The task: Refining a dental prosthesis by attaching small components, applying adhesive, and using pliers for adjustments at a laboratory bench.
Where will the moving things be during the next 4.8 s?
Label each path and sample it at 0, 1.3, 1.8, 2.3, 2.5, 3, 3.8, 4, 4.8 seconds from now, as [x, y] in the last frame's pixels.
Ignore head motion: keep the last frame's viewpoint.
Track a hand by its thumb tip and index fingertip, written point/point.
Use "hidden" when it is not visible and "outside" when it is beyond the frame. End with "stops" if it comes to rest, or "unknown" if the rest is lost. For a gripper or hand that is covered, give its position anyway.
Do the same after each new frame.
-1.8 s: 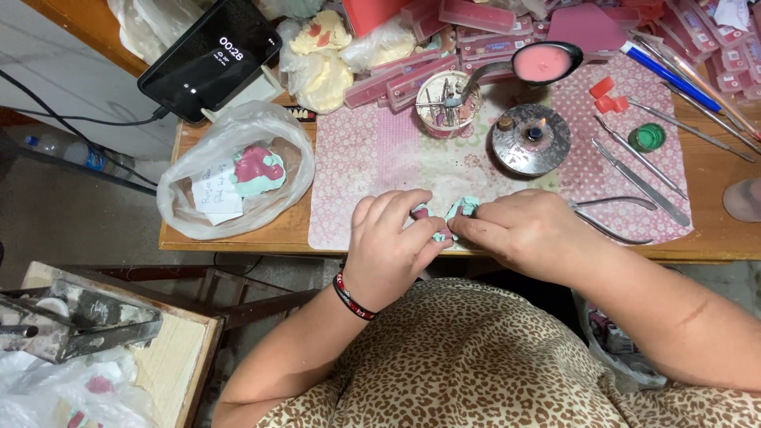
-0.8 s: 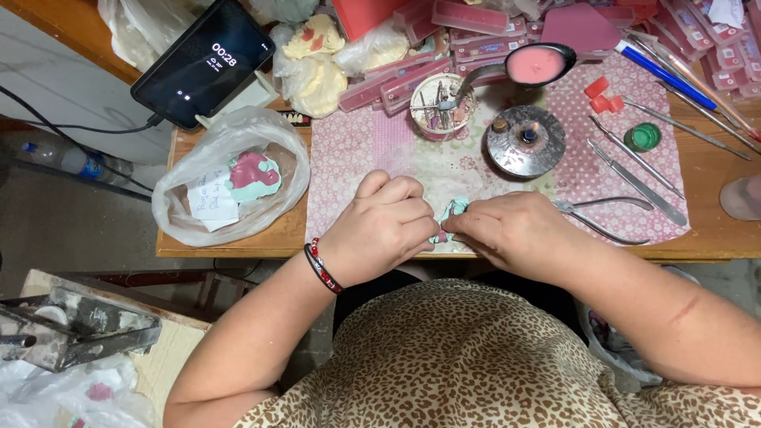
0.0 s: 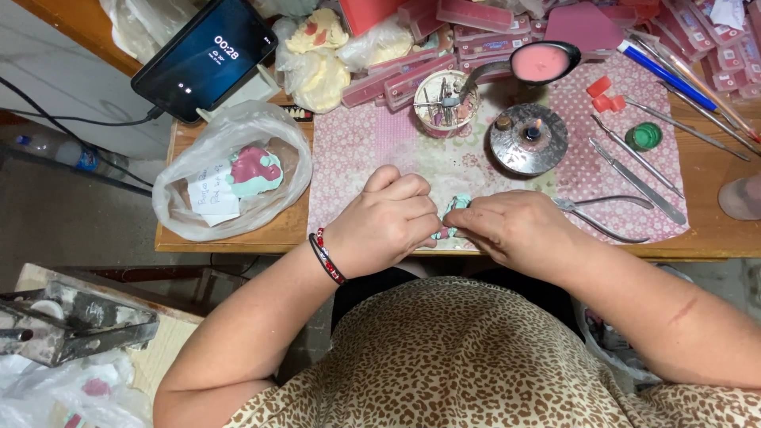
mint green dental cast with pink wax: [449, 220] [461, 214] [464, 184] [459, 167] [462, 170] [462, 173] [461, 174] [458, 173] [454, 197]
plastic squeeze bottle with nozzle: [742, 197] [742, 197] outside [603, 208] [532, 211] [518, 209] [512, 220] [548, 211] outside
left hand: [448, 245]/[426, 231] [465, 230]/[449, 186] [462, 207]/[448, 160] [449, 188]/[443, 150] [452, 190]/[441, 143] [460, 193]/[433, 125] [462, 194]/[439, 135] [465, 200]/[438, 141] [442, 205]/[435, 182]
right hand: [458, 227]/[450, 222] [485, 220]/[497, 181] [753, 197]/outside [563, 231]/[623, 190] [502, 247]/[548, 182] [490, 232]/[530, 182] [488, 236]/[529, 195] [519, 223]/[566, 185] unknown

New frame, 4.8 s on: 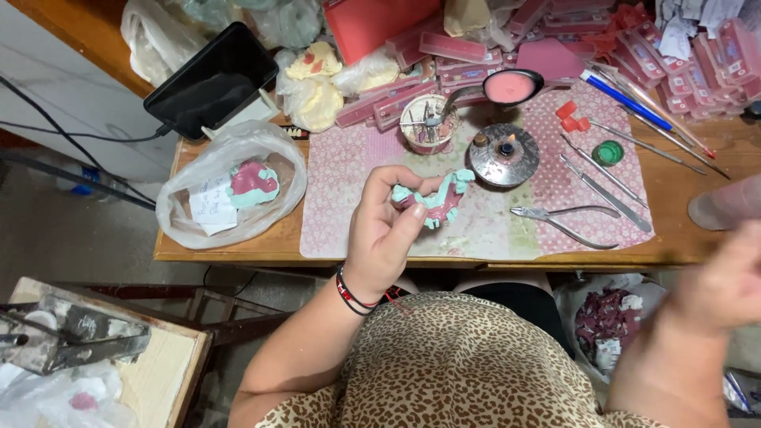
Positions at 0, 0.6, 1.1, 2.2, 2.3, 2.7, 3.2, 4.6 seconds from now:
mint green dental cast with pink wax: [435, 201] [442, 202] [444, 203] [438, 217] [439, 213] [426, 218] [425, 224] [374, 207]
round metal alcohol burner: [504, 156] [504, 156] [504, 156] [504, 156] [504, 156] [505, 152] [502, 122] [504, 120]
left hand: [424, 208]/[418, 187] [429, 209]/[430, 195] [428, 209]/[424, 188] [428, 221]/[429, 191] [426, 217]/[428, 191] [434, 245]/[424, 195] [422, 253]/[426, 189] [392, 237]/[366, 179]

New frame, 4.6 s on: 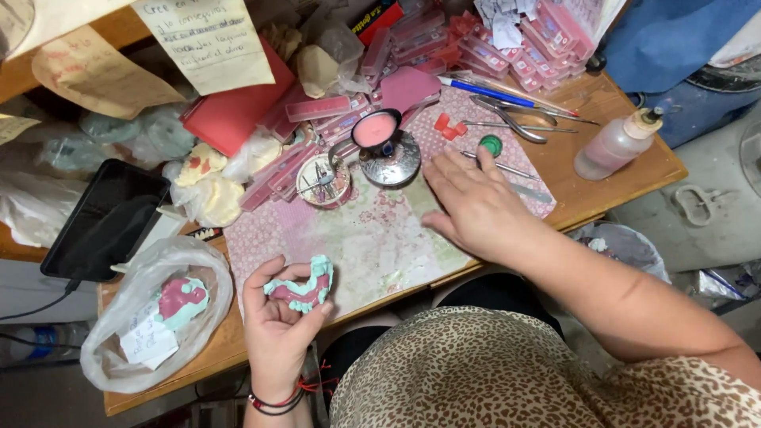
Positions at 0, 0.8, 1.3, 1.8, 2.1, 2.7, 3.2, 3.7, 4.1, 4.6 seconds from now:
mint green dental cast with pink wax: [301, 288] [291, 283] [287, 285] [282, 283] [275, 278] [293, 272] [302, 261] [314, 269] [312, 269] [303, 224]
metal wax carver: [502, 165] [502, 165] [502, 165] [502, 165] [502, 165] [478, 154] [526, 149] [488, 121] [496, 107] [446, 139]
flat metal scalpel: [529, 193] [529, 193] [529, 193] [529, 193] [529, 193] [529, 193] [529, 193] [486, 156] [470, 143] [459, 129]
left hand: [329, 308]/[284, 265] [318, 302]/[270, 266] [316, 300]/[259, 263] [308, 305]/[257, 268] [306, 292]/[247, 261] [322, 288]/[260, 250] [334, 278]/[275, 235] [344, 284]/[290, 240] [341, 286]/[286, 240] [339, 243]/[293, 198]
right hand: [425, 217]/[424, 168] [617, 263]/[636, 256] [351, 294]/[351, 214] [555, 264]/[603, 233] [536, 248]/[547, 245] [520, 175]/[515, 164] [530, 172]/[504, 163] [497, 162]/[495, 157] [499, 152]/[494, 148] [435, 133]/[427, 137]

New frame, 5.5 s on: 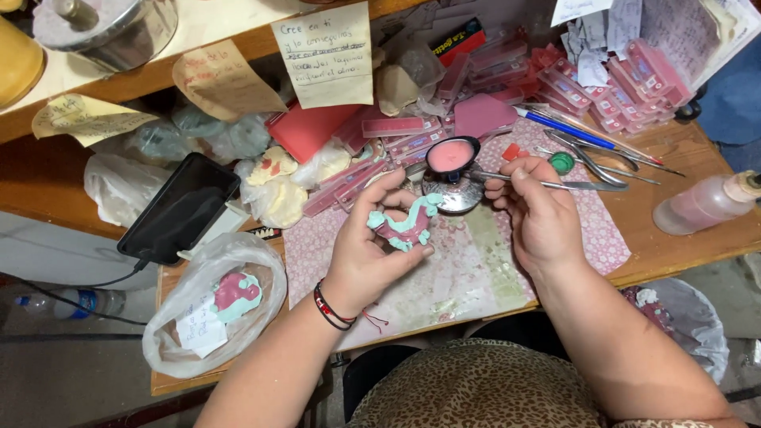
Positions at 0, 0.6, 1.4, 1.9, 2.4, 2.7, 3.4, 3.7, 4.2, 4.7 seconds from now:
mint green dental cast with pink wax: [405, 226] [411, 238] [444, 269] stops
metal wax carver: [523, 180] [542, 216] [517, 214] stops
thin double-ended metal wax spatula: [594, 165] [594, 165] hidden hidden hidden hidden hidden hidden hidden [609, 170]
left hand: [429, 250]/[396, 175] [429, 271]/[398, 182] [430, 295]/[463, 238] [431, 298]/[455, 239] [431, 297]/[454, 239] [429, 299]/[453, 241] [429, 301]/[452, 240] [429, 302]/[452, 241] [430, 302]/[454, 240] [440, 306]/[453, 233]
right hand: [518, 173]/[507, 169] [547, 238]/[536, 194] [603, 177]/[599, 169] [603, 163]/[590, 158] [615, 165]/[600, 155] [609, 155]/[597, 150] [613, 149]/[606, 133] [607, 145]/[591, 130] [609, 148]/[587, 125] [646, 151]/[636, 147]

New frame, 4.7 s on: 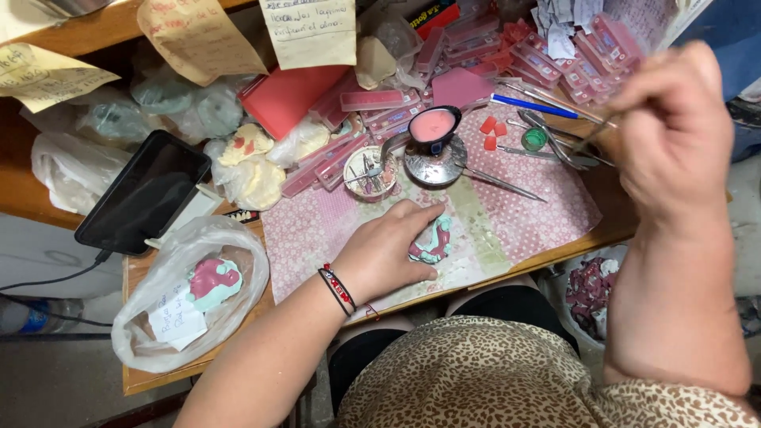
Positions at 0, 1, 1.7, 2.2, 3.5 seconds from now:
mint green dental cast with pink wax: [432, 240] [423, 230] stops
thin double-ended metal wax spatula: [594, 131] [517, 171] stops
left hand: [435, 278]/[443, 206] [418, 262]/[428, 199] stops
right hand: [627, 112]/[618, 108] [496, 160]/[485, 156] [500, 165]/[485, 158] stops

